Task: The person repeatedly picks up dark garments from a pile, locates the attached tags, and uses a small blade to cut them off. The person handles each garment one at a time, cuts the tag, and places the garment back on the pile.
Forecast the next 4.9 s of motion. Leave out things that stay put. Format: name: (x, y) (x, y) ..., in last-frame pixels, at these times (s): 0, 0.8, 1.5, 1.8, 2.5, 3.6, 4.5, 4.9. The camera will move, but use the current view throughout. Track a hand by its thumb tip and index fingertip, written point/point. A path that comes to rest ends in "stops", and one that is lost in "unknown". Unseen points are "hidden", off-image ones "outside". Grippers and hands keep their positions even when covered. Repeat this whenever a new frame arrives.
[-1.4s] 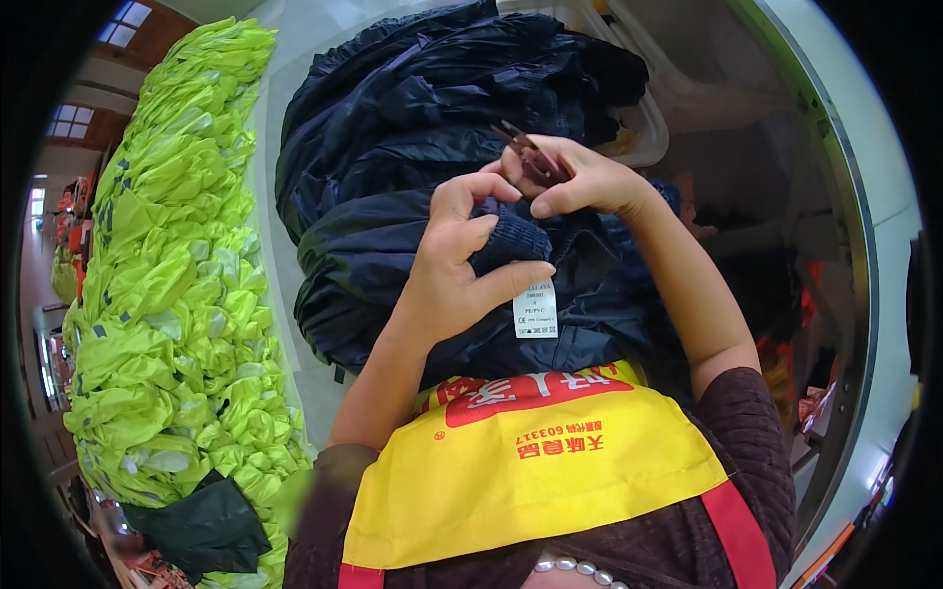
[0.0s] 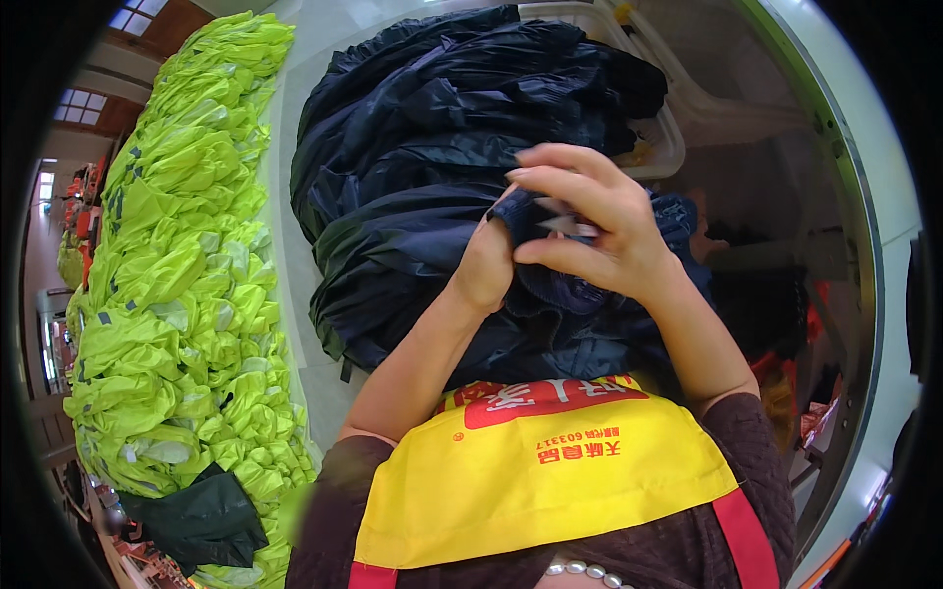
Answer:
small metal thread snips: (575, 228) (602, 183) (553, 199) (546, 208) (600, 174) (616, 221) (694, 160) (761, 99)
navy rain pants with elastic waistband: (508, 287) (503, 282) (509, 288) (512, 290) (512, 292) (517, 284) (529, 208) (552, 175)
left hand: (525, 204)/(556, 201) (508, 186)/(544, 200) (505, 197)/(559, 205) (507, 199)/(559, 207) (512, 200)/(552, 213) (584, 231)/(571, 187) (395, 145)/(414, 145) (330, 118)/(368, 105)
right hand: (528, 250)/(522, 180) (549, 190)/(544, 172) (563, 214)/(557, 184) (557, 226)/(544, 188) (564, 205)/(561, 178) (603, 229)/(588, 186) (661, 159)/(672, 149) (768, 99)/(725, 102)

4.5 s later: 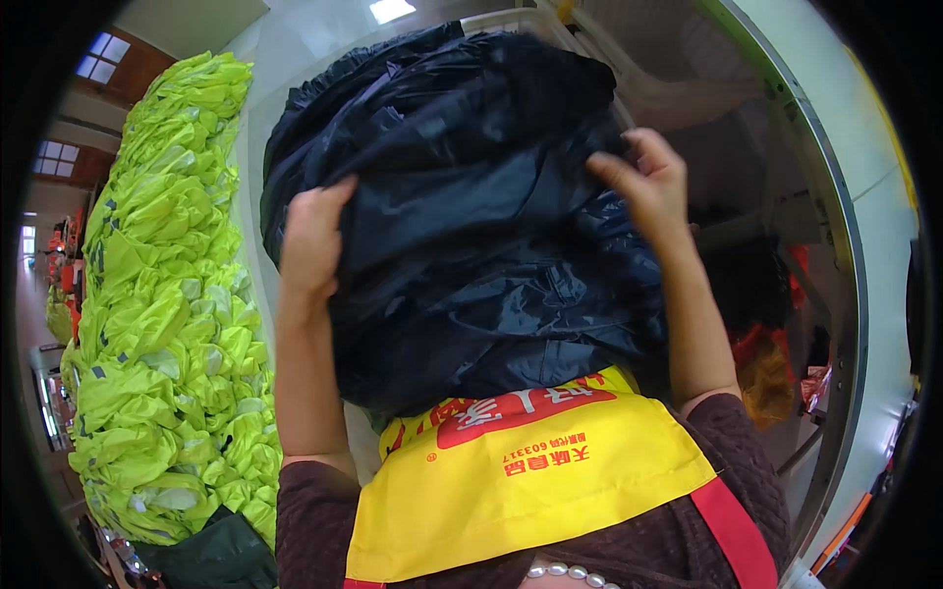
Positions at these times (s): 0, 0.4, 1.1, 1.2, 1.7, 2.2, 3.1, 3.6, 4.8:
small metal thread snips: (634, 152) (687, 75) (624, 201) (627, 201) (626, 216) (608, 194) (679, 229) (580, 169) (612, 199)
navy rain pants with elastic waistband: (471, 228) (482, 194) (502, 251) (512, 248) (526, 248) (514, 273) (525, 271) (500, 281) (520, 296)
left hand: (338, 187)/(358, 183) (278, 168)/(311, 151) (388, 211)/(406, 222) (392, 178)/(401, 166) (535, 187)/(526, 142) (568, 382)/(587, 383) (563, 375)/(586, 363) (581, 412)/(598, 371) (582, 185)/(582, 185)
right hand: (598, 157)/(610, 145) (693, 74)/(650, 87) (600, 228)/(605, 213) (600, 227)/(606, 212) (601, 235)/(609, 211) (585, 208)/(596, 188) (640, 249)/(637, 239) (568, 190)/(576, 191) (614, 207)/(634, 206)

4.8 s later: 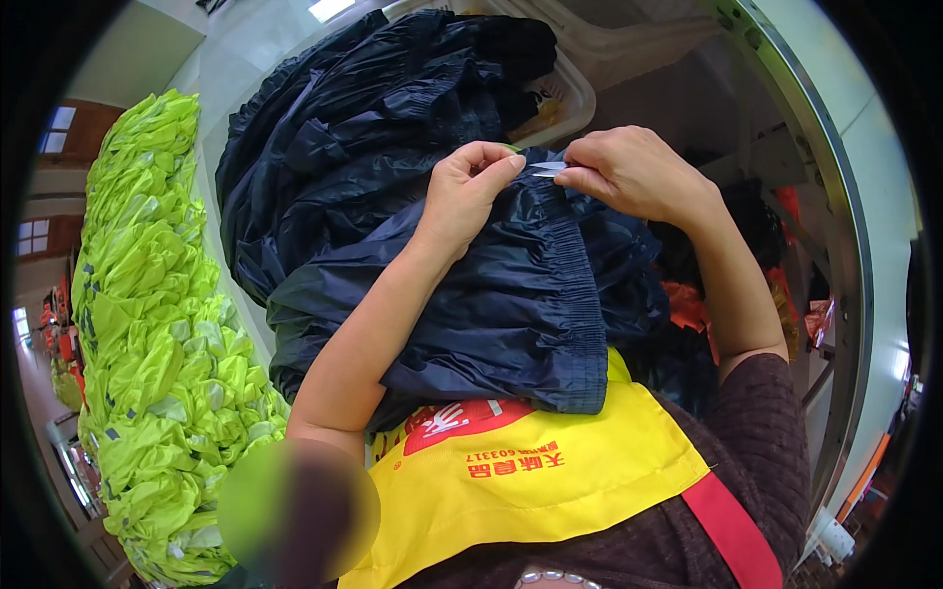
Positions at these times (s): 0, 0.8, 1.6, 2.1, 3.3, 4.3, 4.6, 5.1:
small metal thread snips: (557, 169) (555, 125) (614, 138) (639, 154) (671, 160) (631, 104) (627, 122) (484, 289)
navy rain pants with elastic waistband: (471, 294) (457, 290) (418, 297) (425, 299) (420, 293) (480, 256) (465, 247) (429, 274)
left hand: (520, 161)/(521, 160) (408, 195)/(407, 201) (391, 374)/(399, 366) (375, 367)/(363, 358) (346, 289)/(329, 286) (390, 204)/(388, 196) (369, 180)/(382, 188) (369, 168)/(387, 187)
right hand: (559, 179)/(585, 172) (536, 161)/(530, 131) (600, 163)/(598, 148) (610, 180)/(605, 147) (637, 180)/(637, 159) (605, 110)/(614, 132) (586, 131)/(590, 108) (487, 270)/(470, 262)

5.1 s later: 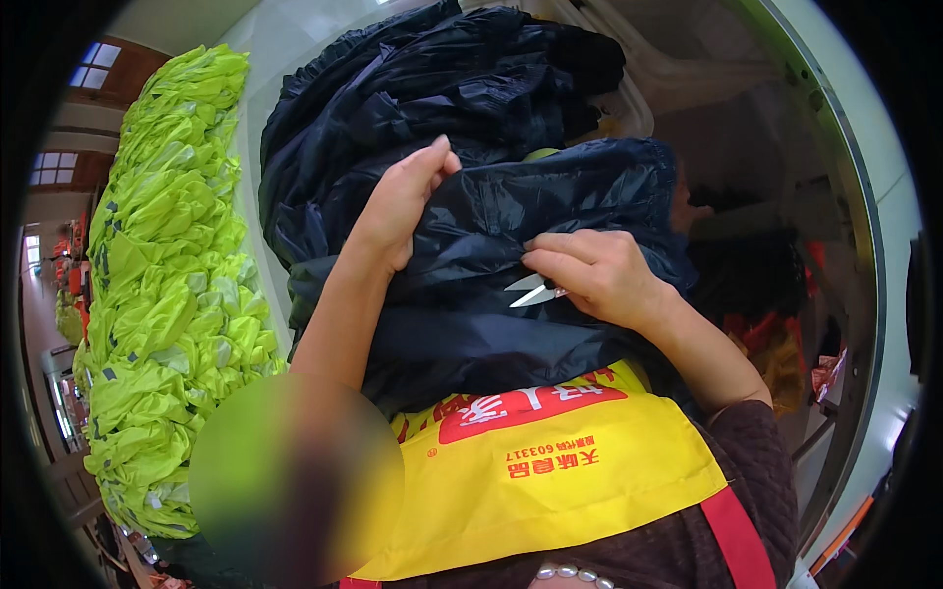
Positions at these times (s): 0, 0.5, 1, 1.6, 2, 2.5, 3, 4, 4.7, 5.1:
small metal thread snips: (542, 290) (548, 278) (496, 234) (512, 186) (546, 153) (688, 165) (858, 224) (711, 159) (726, 188) (705, 205)
navy rain pants with elastic waistband: (494, 265) (496, 265) (494, 305) (481, 293) (481, 293) (481, 293) (481, 293) (481, 293) hidden hidden
navy rain pants with elastic waistband: (427, 133) (427, 133) (427, 133) (393, 132) (404, 107) (316, 210) (497, 186) (527, 184) (599, 206) (562, 233)
left hand: (449, 150)/(463, 172) (477, 178)/(483, 175) (510, 245)/(493, 237) (459, 130)/(452, 98) (395, 60)/(391, 81) (516, 221)/(480, 212) (458, 230)/(454, 147) (402, 157)/(377, 140) (408, 290)/(443, 291) (497, 357)/(509, 317)
right hand: (547, 272)/(534, 261) (545, 287)/(544, 261) (510, 235)/(515, 231) (516, 194)/(518, 194) (539, 152)/(538, 150) (749, 178)/(661, 113) (840, 219)/(826, 232) (687, 170)/(689, 164) (716, 198)/(711, 181) (691, 214)/(686, 201)

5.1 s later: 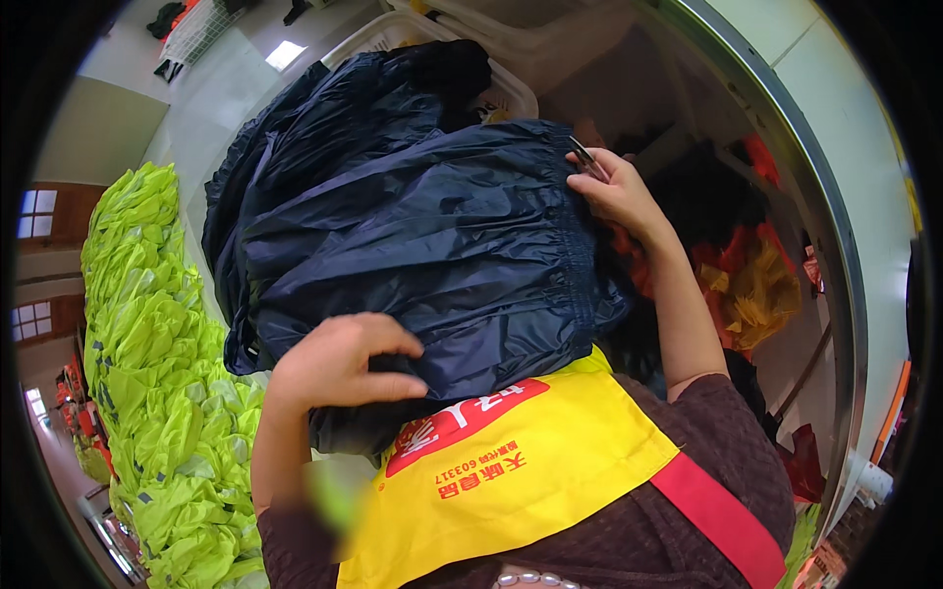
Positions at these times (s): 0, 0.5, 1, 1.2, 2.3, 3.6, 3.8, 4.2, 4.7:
small metal thread snips: (588, 161) (550, 159) (583, 154) (549, 147) (499, 204) (518, 202) (473, 225) (487, 221) (483, 217)
navy rain pants with elastic waistband: (427, 258) (415, 254) (439, 247) (433, 254) (363, 286) (349, 295) (356, 292) (353, 296) (354, 288)
left hand: (415, 384)/(418, 346) (539, 212)/(512, 158) (362, 270)/(366, 233) (409, 340)/(350, 227) (426, 272)/(423, 260) (462, 281)/(468, 264) (466, 270)/(470, 256) (470, 271)/(462, 265) (453, 275)/(458, 268)
right hand: (575, 176)/(569, 165) (546, 177)/(524, 148) (559, 175)/(569, 154) (508, 190)/(516, 153) (492, 266)/(489, 226) (466, 242)/(468, 207) (446, 265)/(436, 240) (445, 237)/(445, 223) (490, 235)/(500, 215)

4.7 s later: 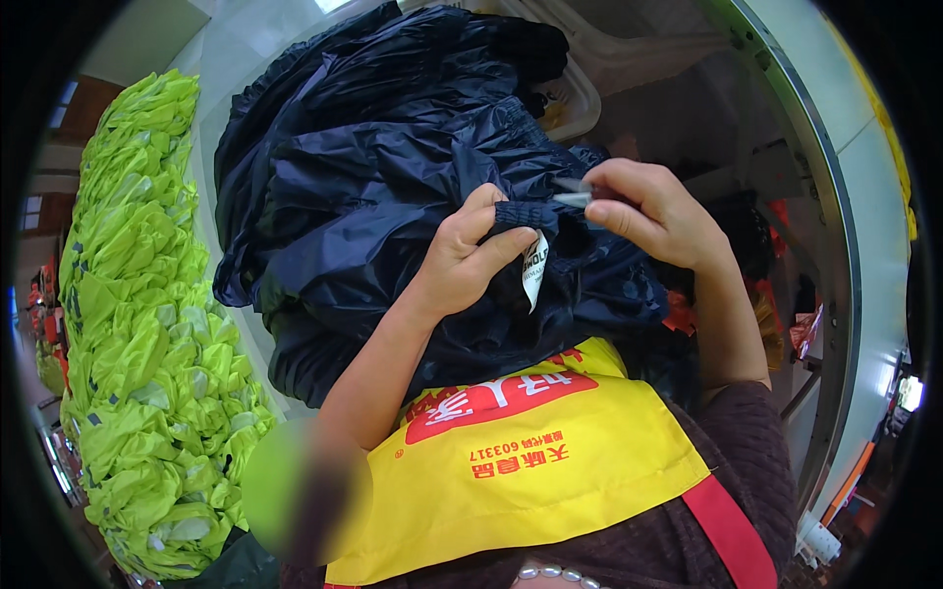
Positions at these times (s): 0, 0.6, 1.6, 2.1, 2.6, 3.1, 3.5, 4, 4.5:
small metal thread snips: (581, 193) (563, 216) (559, 218) (553, 175) (590, 125) (616, 150) (579, 197) (475, 341) (534, 311)
navy rain pants with elastic waistband: (413, 228) (417, 230) (416, 229) (421, 232) (427, 224) (422, 230) (423, 234) (368, 244) (375, 247)
left hand: (529, 242)/(534, 237) (538, 250)/(541, 241) (542, 262)/(549, 249) (544, 266)/(548, 256) (538, 260)/(542, 251) (526, 250)/(536, 239) (526, 289)/(516, 264) (430, 197)/(443, 170) (461, 210)/(510, 204)
right hand: (591, 212)/(591, 196) (570, 237)/(570, 218) (567, 231)/(570, 223) (556, 198)/(561, 203) (552, 147)/(555, 151) (566, 180)/(564, 171) (574, 229)/(560, 216) (477, 335)/(454, 327) (504, 316)/(489, 301)

